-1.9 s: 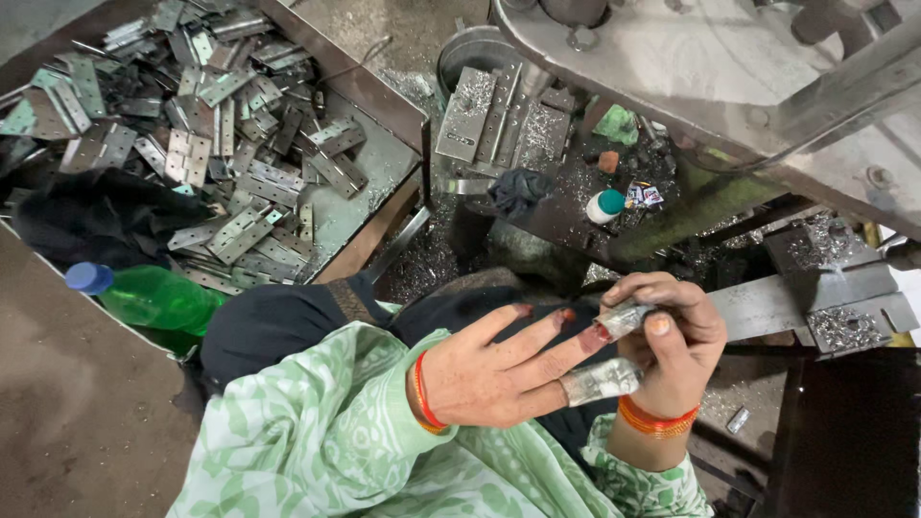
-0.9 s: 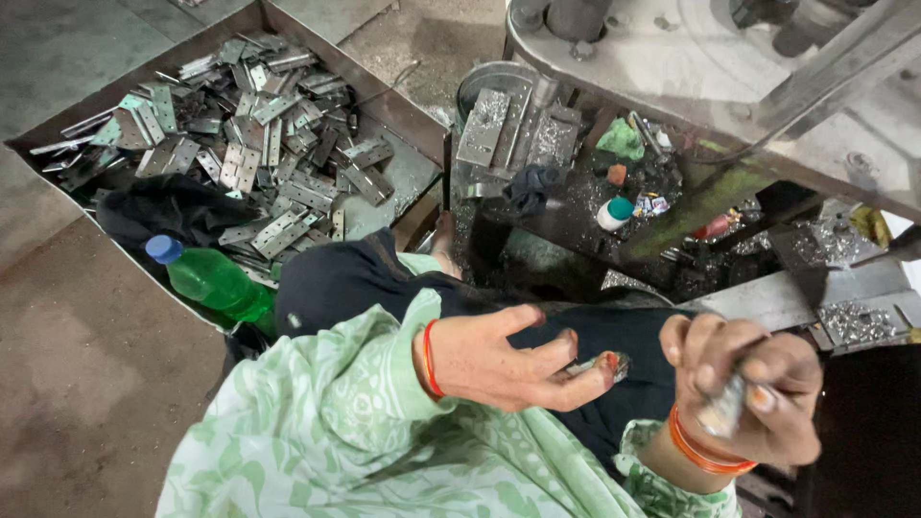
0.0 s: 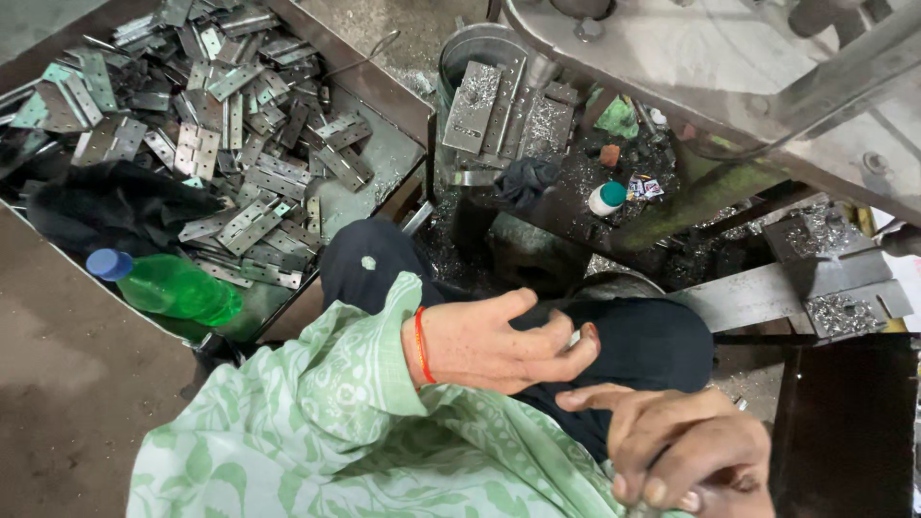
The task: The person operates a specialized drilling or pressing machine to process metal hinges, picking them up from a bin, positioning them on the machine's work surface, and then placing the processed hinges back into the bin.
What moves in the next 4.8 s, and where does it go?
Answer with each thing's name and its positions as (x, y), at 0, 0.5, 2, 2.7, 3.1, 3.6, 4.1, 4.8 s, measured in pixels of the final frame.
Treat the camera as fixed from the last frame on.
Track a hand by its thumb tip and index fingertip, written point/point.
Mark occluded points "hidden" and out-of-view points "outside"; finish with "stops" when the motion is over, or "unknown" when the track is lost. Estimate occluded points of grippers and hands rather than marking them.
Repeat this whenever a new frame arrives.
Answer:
cloth-wrapped machine lever: (527, 180) (527, 180) (529, 187) (525, 266) (505, 300) (515, 295) (519, 275) (520, 269)
steel hinge: (507, 109) (507, 109) (520, 117) (516, 124) (515, 120) (513, 136) (516, 123) (512, 132)
left hand: (532, 359)/(566, 329) (573, 276)/(603, 260) (500, 177)/(501, 170) (501, 176)/(503, 169) (500, 173)/(502, 160) (503, 178)/(504, 161) (508, 162)/(509, 147) (508, 179)/(505, 157)
right hand: (692, 495)/(668, 492) (661, 248)/(678, 224) (535, 196)/(545, 169) (529, 299)/(551, 273) (511, 340)/(533, 299) (520, 330)/(536, 286) (527, 309)/(541, 266) (524, 299)/(535, 261)

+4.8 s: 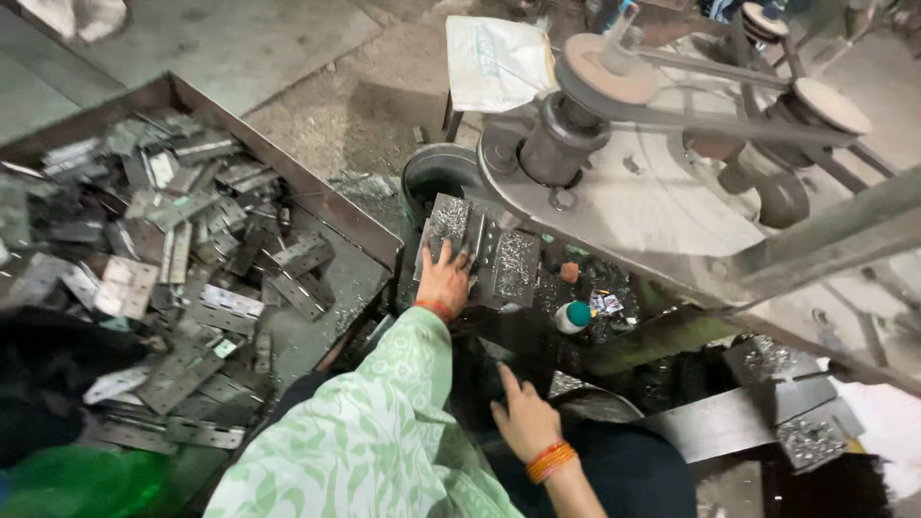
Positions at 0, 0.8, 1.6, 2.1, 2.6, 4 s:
cloth-wrapped machine lever: (491, 377) (724, 479) (724, 479) (724, 479) (724, 479) (512, 312)
steel hinge: (479, 239) (670, 380) (670, 380) (670, 380) (670, 380) (487, 256)
left hand: (474, 280)/(471, 259) outside unknown
right hand: (494, 407)/(504, 365) outside outside outside unknown

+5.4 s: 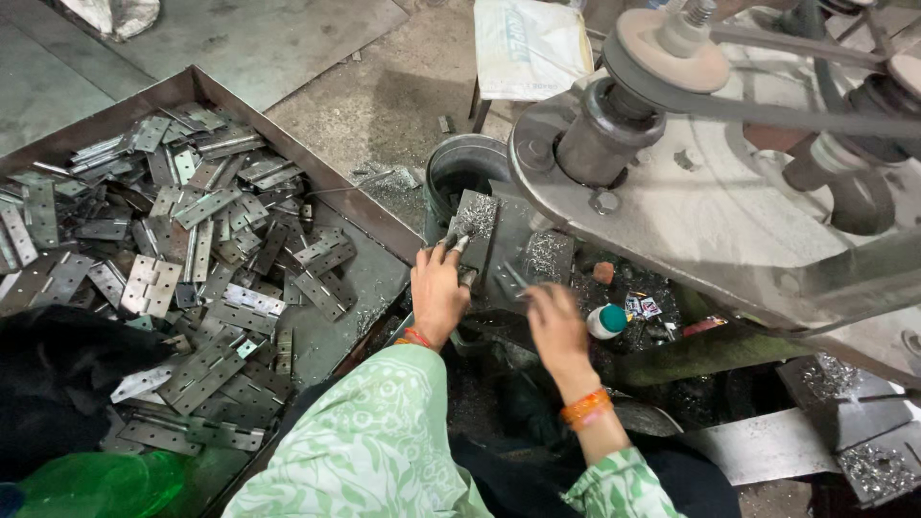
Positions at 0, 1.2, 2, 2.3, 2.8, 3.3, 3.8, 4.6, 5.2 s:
cloth-wrapped machine lever: (518, 391) (509, 386) (500, 406) (508, 384) (499, 408) (499, 403) (492, 414) (501, 394) (509, 367)
steel hinge: (504, 273) (495, 263) (498, 250) (497, 246) (499, 244) (498, 237) (500, 237) (503, 230) (504, 226)
left hand: (475, 278)/(466, 251) (483, 304)/(484, 289) (487, 288)/(487, 275) (486, 285)/(487, 275) (488, 282)/(490, 268) (489, 273)/(489, 261) (488, 281)/(489, 266) (495, 269)/(492, 248) (275, 308)/(263, 294)
right hand: (535, 308)/(533, 294) (504, 412)/(528, 380) (493, 428)/(510, 389) (500, 408)/(520, 373) (492, 429)/(512, 389) (494, 422)/(513, 387) (488, 432)/(508, 396) (493, 419)/(512, 382) (507, 383)/(520, 350)

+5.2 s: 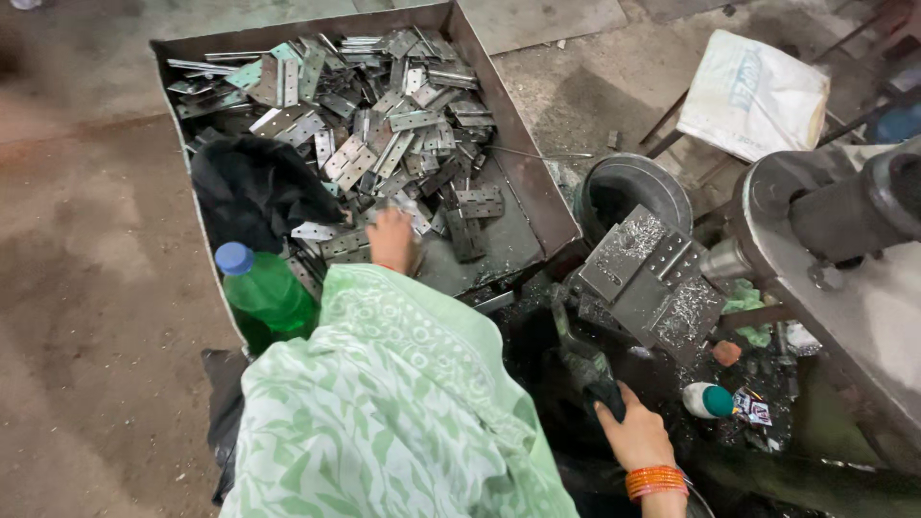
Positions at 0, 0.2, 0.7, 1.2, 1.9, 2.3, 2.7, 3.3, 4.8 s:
cloth-wrapped machine lever: (600, 388) (602, 388) (600, 390) (596, 397) (604, 406) (596, 403) (562, 422) (558, 421) (587, 402)
steel hinge: (410, 214) (407, 211) (465, 212) (665, 316) (662, 265) (669, 262) (663, 264) (671, 261) (658, 259)
left hand: (409, 231)/(406, 214) (394, 221)/(387, 195) (445, 229)/(454, 196) (636, 339)/(658, 335) (625, 336)/(637, 320) (614, 329)/(632, 317) (612, 327)/(625, 314) (615, 322)/(630, 308) (623, 299)/(626, 281)
right hand: (596, 403)/(619, 379) (598, 402)/(622, 379) (594, 404)/(616, 380) (594, 406)/(615, 383) (595, 414)/(622, 392) (585, 411)/(613, 392) (549, 440)/(585, 413) (546, 435)/(577, 411) (572, 420)/(603, 395)

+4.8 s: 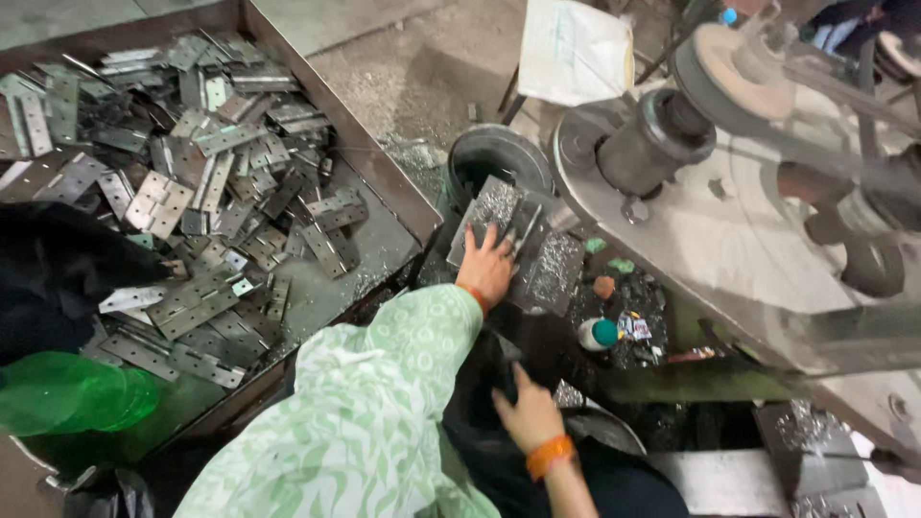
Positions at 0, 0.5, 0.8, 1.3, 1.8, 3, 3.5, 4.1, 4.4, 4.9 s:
cloth-wrapped machine lever: (502, 374) (488, 399) (504, 379) (505, 379) (519, 402) (504, 380) (499, 393) (497, 385) (490, 398) (499, 376)
steel hinge: (524, 227) (526, 223) (521, 256) (519, 272) (551, 291) (513, 258) (520, 254) (520, 246) stops
left hand: (511, 269)/(510, 251) (512, 258)/(513, 241) (495, 292)/(504, 273) (494, 306)/(504, 288) (519, 283)/(521, 267) (502, 292)/(501, 278) (503, 290)/(504, 277) (501, 279)/(505, 263) stops
right hand: (493, 396)/(515, 363) (481, 416)/(505, 379) (497, 396)/(519, 366) (496, 389)/(521, 362) (563, 310)/(576, 295) (497, 403)/(520, 365) (491, 412)/(517, 371) (489, 404)/(512, 368) (480, 412)/(502, 378) (490, 398)/(512, 363)

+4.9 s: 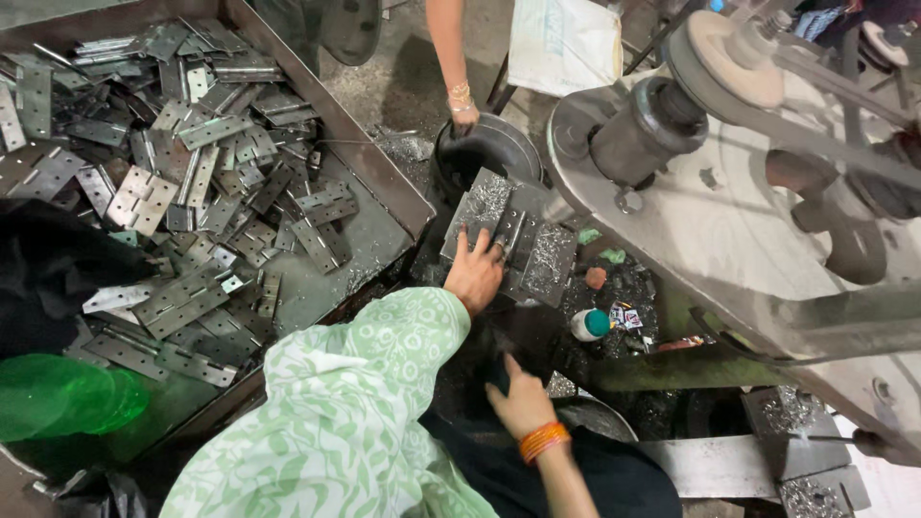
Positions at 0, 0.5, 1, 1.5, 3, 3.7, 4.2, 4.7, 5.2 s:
cloth-wrapped machine lever: (497, 368) (496, 373) (487, 385) (482, 392) (500, 361) (501, 366) (498, 368) (494, 378) (505, 357)
steel hinge: (515, 235) (513, 230) (518, 218) (522, 218) (525, 216) hidden hidden hidden hidden
steel hinge: hidden hidden hidden hidden (409, 239) (519, 228) (521, 214) stops
left hand: (496, 273)/(495, 260) (497, 265)/(498, 255) (498, 264)/(497, 252) (510, 257)/(510, 243) (393, 255)/(411, 236) (502, 295)/(504, 275) (501, 278)/(503, 263) stops
right hand: (488, 390)/(508, 355) (489, 392)/(509, 358) (478, 402)/(501, 366) (478, 405)/(500, 371) (497, 376)/(513, 345) (495, 380)/(514, 348) (492, 389)/(512, 356) (489, 397)/(510, 358) (499, 372)/(519, 339)

